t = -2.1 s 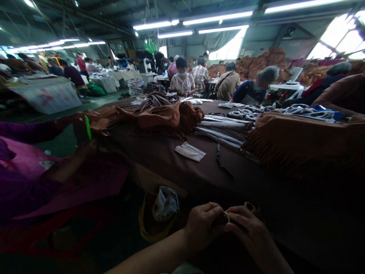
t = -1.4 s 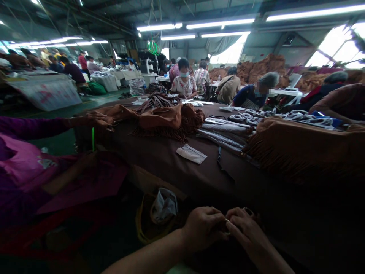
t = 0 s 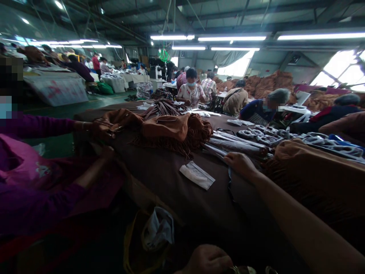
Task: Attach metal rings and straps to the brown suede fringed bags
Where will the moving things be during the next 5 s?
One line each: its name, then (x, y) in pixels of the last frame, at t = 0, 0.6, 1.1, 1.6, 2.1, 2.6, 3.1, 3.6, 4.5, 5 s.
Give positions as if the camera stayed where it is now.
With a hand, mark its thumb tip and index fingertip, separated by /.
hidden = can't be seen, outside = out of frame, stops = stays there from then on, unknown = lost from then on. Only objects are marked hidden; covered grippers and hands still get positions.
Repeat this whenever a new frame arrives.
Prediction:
white-wrapped brown strap: (242, 161) (233, 151) (249, 154) outside outside outside outside outside outside outside
right hand: (225, 157)/(225, 160) (210, 142)/(212, 139) (221, 132)/(222, 131) (235, 270)/outside (234, 272)/outside outside outside outside outside outside

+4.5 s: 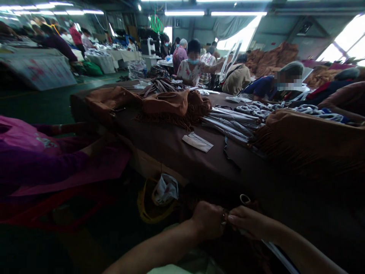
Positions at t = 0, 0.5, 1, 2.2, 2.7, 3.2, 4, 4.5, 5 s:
brown suede fringed bag: (229, 248) (230, 253) (226, 254) (226, 233) (234, 228) (241, 232) (249, 234) stops
white-wrapped brown strap: (275, 251) (268, 269) (262, 273) (220, 199) (260, 182) (216, 163) (217, 174) (218, 158) (217, 160)
left hand: (224, 223)/(220, 219) (225, 226)/(220, 222) (223, 225)/(217, 221) (218, 207)/(216, 206) (221, 183)/(213, 168) (265, 182)/(253, 178) (274, 212)/(256, 207) (266, 178)/(249, 175) (261, 202)/(248, 191)
right hand: (226, 216)/(234, 228) (227, 221)/(233, 237) (223, 227)/(228, 242) (215, 206)/(218, 192) (304, 201)/(296, 199) (284, 194)/(274, 194) (257, 212)/(260, 204) (268, 220)/(264, 206) (262, 220)/(260, 209)

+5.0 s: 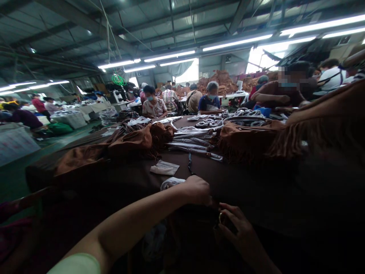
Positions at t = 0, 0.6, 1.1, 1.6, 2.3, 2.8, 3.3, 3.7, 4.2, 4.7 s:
brown suede fringed bag: (202, 244) (202, 245) (202, 245) (202, 248) (197, 253) (199, 257) (197, 247) (194, 252) (197, 258) (197, 257)
white-wrapped brown strap: (172, 182) (171, 185) (171, 185) (172, 185) (171, 186) (174, 193) (167, 183) (165, 185) (164, 191) (165, 190)
left hand: (213, 206)/(205, 200) (222, 210)/(214, 208) (223, 211)/(216, 210) (218, 215)/(215, 212) (215, 225)/(209, 222) (218, 226)/(214, 228) (218, 222)/(209, 220) (210, 231)/(203, 228) (218, 240)/(204, 238) (217, 231)/(204, 234)
right hand: (223, 223)/(219, 213) (223, 221)/(221, 211) (223, 221)/(220, 210) (220, 225)/(217, 214) (220, 230)/(216, 219) (221, 227)/(219, 212) (213, 226)/(217, 225) (208, 231)/(214, 233) (213, 233)/(219, 237) (214, 237)/(214, 230)

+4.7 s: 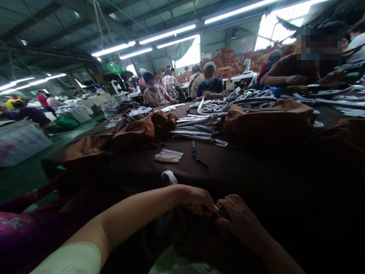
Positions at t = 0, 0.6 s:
left hand: (223, 213)/(209, 215) (224, 220)/(207, 222)
right hand: (219, 218)/(219, 211) (221, 220)/(226, 224)

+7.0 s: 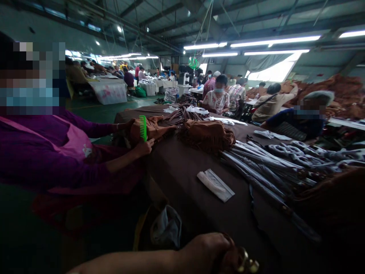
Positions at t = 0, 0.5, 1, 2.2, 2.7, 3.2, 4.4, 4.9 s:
brown suede fringed bag: (228, 260) outside outside outside outside outside outside outside
gold metal ring: (242, 257) (228, 253) (218, 250) (222, 264) (222, 266) (221, 265) (223, 269) outside

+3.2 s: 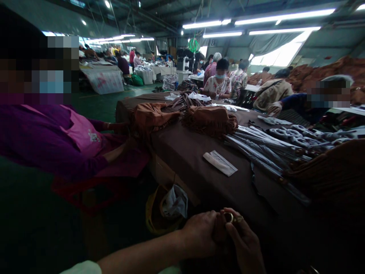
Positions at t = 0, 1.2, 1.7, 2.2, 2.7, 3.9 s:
brown suede fringed bag: (222, 247) (228, 255) (227, 259) (225, 269) stops
gold metal ring: (229, 218) (231, 218) (232, 226) (232, 235) (231, 230) (231, 231)
left hand: (227, 256)/(220, 224) (236, 227)/(236, 218) (236, 235)/(236, 224) (236, 263)/(228, 221) (236, 272)/(230, 224) (236, 270)/(230, 224)
right hand: (228, 223)/(225, 212) (235, 222)/(231, 210) (235, 228)/(229, 216) (232, 240)/(226, 226) (231, 237)/(230, 223) (229, 237)/(231, 222)

